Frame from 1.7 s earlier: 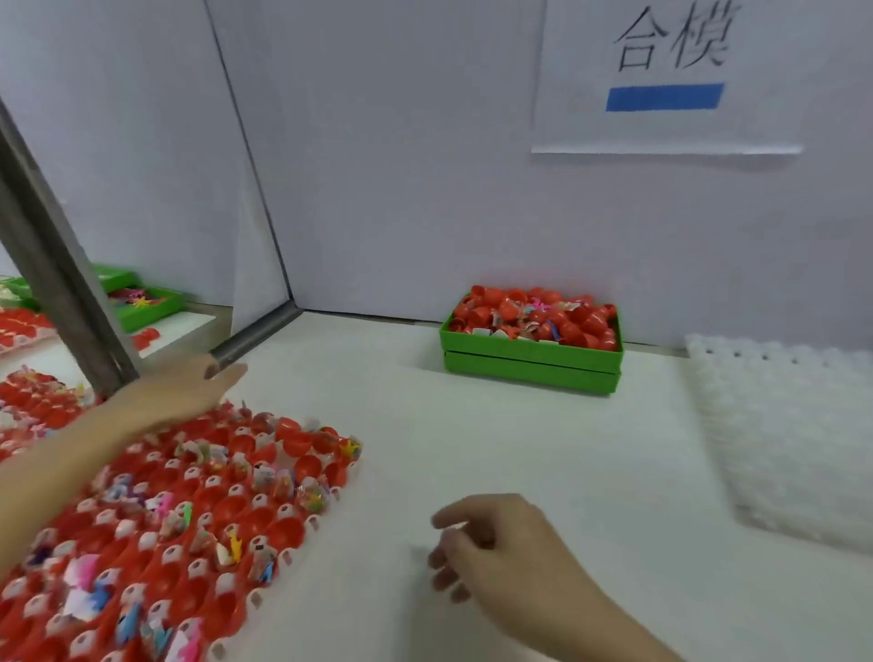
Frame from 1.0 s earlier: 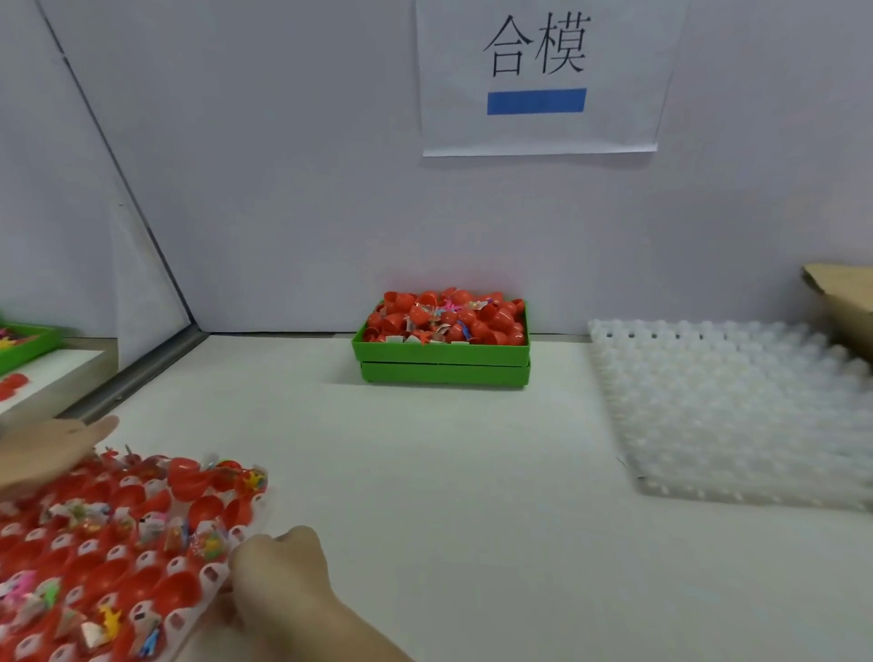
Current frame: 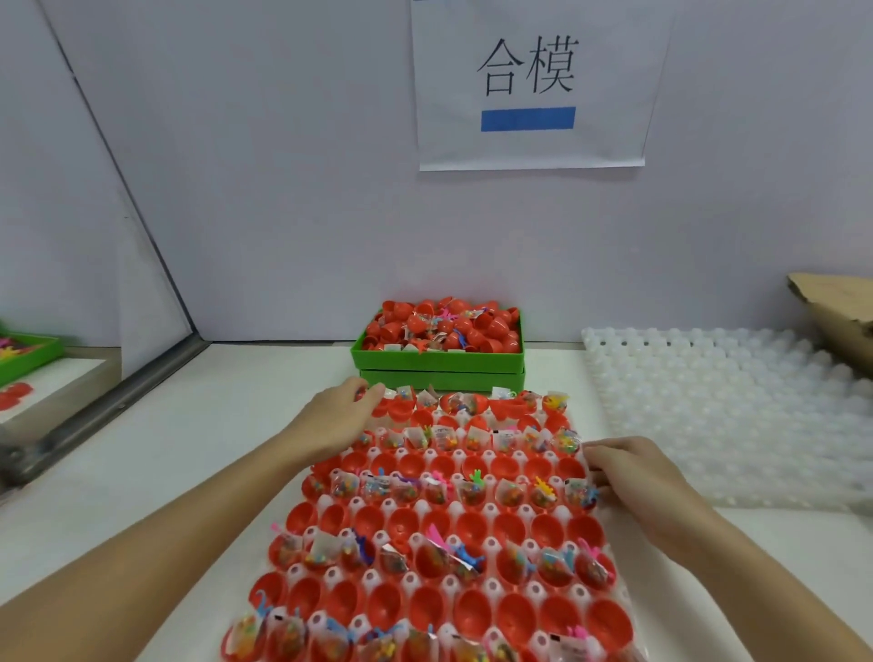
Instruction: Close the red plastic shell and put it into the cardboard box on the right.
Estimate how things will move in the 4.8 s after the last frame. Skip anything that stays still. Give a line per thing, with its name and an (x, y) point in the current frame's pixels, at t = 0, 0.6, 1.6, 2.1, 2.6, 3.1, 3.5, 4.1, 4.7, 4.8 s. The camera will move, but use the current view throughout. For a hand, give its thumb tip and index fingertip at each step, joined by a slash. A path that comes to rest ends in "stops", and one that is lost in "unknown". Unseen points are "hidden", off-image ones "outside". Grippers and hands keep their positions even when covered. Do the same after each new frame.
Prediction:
egg tray of open red shells: (439, 521) (439, 522) (473, 523) stops
red plastic shell with blue toy: (377, 405) (377, 405) (377, 405) (377, 405) (358, 402) (452, 408) (539, 446) (482, 460) stops
left hand: (379, 380)/(372, 381) (327, 371)/(326, 374) (318, 400)/(350, 407) (294, 408)/(314, 404) (296, 407)/(316, 404) (318, 410)/(334, 406) (408, 400)/(423, 399) (496, 491)/(505, 441) (494, 486)/(511, 428) (494, 488)/(514, 432)
right hand: (590, 463)/(587, 493) (597, 463)/(571, 480) (588, 415)/(568, 407) (371, 380)/(389, 382) (374, 388)/(380, 378) (472, 396)/(469, 401) (544, 449)/(544, 424) (500, 487)/(518, 458) (496, 485)/(511, 437) (492, 481)/(507, 426)

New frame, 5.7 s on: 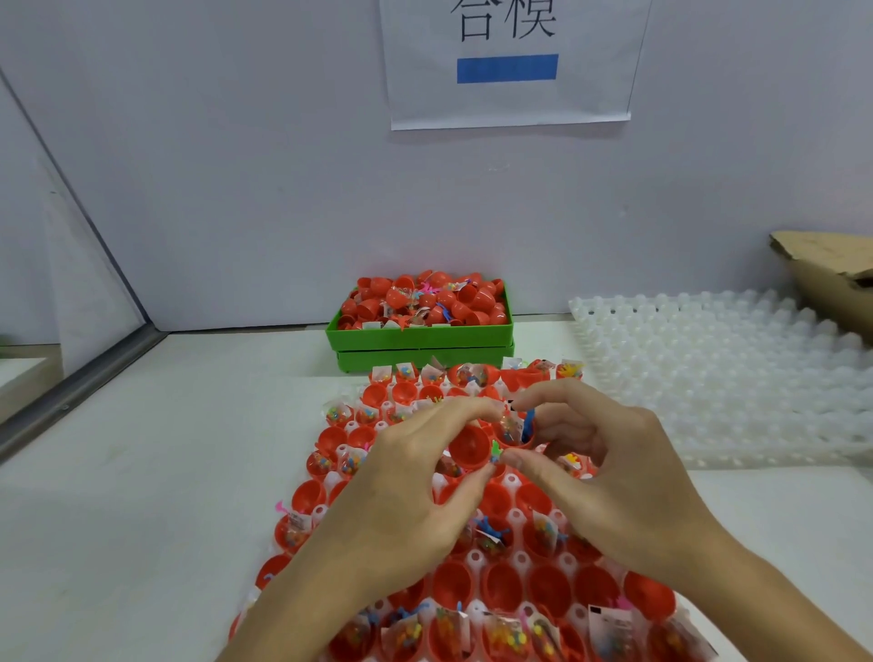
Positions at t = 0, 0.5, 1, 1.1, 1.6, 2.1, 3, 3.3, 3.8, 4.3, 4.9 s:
left hand: (495, 463)/(516, 417) (506, 460)/(496, 397) (506, 459)/(486, 413) (504, 461)/(495, 406) (504, 451)/(500, 389) (509, 449)/(511, 389) (522, 467)/(510, 415) (521, 473)/(517, 408) (523, 473)/(513, 430) (514, 467)/(506, 420) (502, 454)/(507, 399)
right hand: (500, 455)/(508, 408) (506, 451)/(505, 393) (509, 455)/(513, 400) (498, 457)/(507, 407) (502, 448)/(495, 396) (508, 455)/(493, 390) (511, 468)/(526, 406) (519, 466)/(507, 418) (517, 468)/(505, 428) (513, 461)/(506, 432) (517, 444)/(507, 401)

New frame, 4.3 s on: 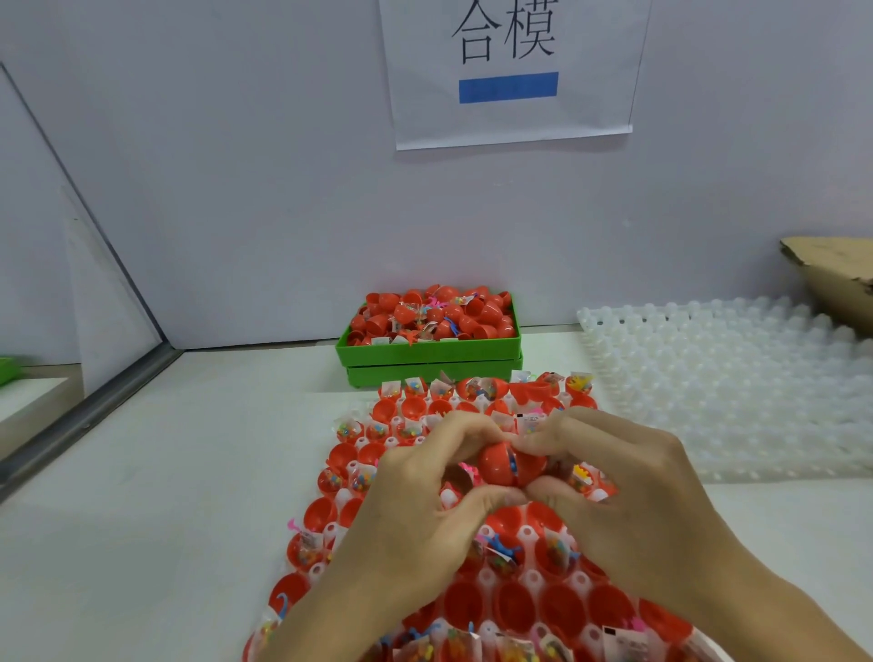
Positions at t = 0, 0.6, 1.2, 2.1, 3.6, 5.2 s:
red plastic shell with blue toy: (511, 464) (513, 446) (509, 459) (503, 452) (505, 437) (665, 365)
left hand: (523, 485)/(514, 437) (511, 472)/(514, 416) (485, 466)/(516, 423) (548, 488)/(520, 405) (519, 472)/(505, 395) (476, 455)/(481, 405)
right hand: (522, 477)/(514, 449) (526, 461)/(514, 419) (521, 465)/(503, 442) (516, 463)/(488, 419) (511, 461)/(494, 416) (672, 364)/(647, 370)

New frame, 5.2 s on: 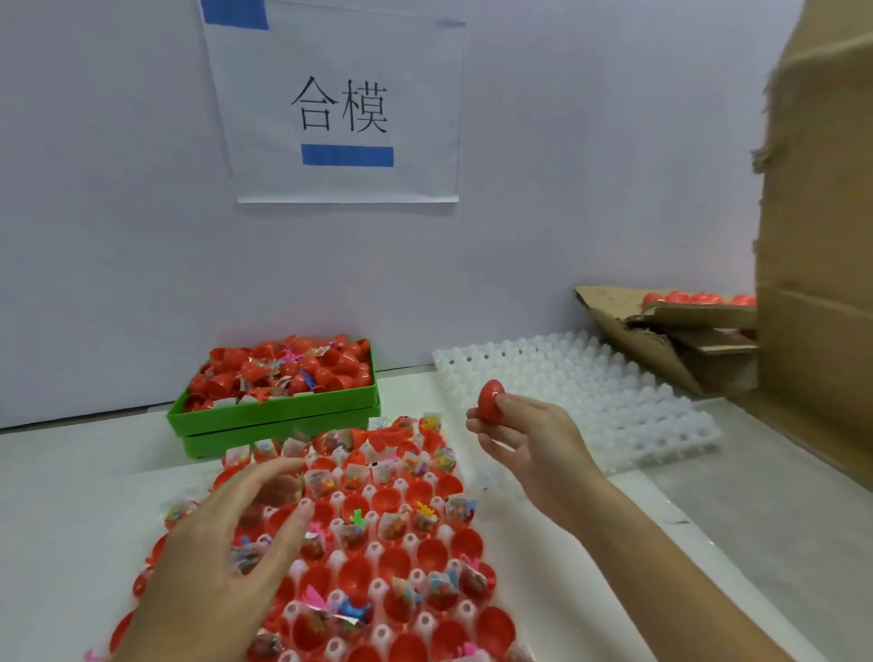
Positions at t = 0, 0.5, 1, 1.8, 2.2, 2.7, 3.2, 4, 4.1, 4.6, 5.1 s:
red plastic shell with toy packet: (233, 468) (233, 468) (233, 468) (233, 473) (227, 453) (303, 515) (355, 510) (347, 510) (346, 510) (342, 520) (342, 512)

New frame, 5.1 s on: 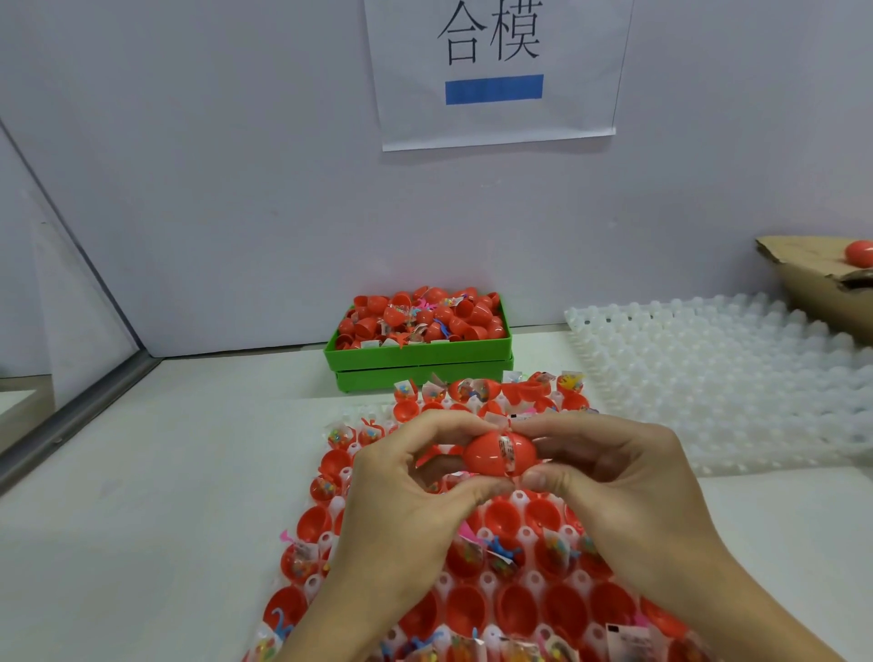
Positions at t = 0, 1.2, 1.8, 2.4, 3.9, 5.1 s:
red plastic shell with toy packet: (501, 455) (522, 453) (508, 457) (509, 443) (506, 429) (653, 367)
left hand: (514, 485)/(501, 427) (545, 500)/(527, 431) (510, 455)/(523, 422) (511, 463)/(510, 422) (518, 456)/(497, 398) (465, 457)/(490, 454)
right hand: (521, 478)/(512, 428) (501, 475)/(494, 423) (498, 474)/(485, 436) (519, 461)/(513, 429) (533, 439)/(507, 421) (664, 365)/(648, 366)

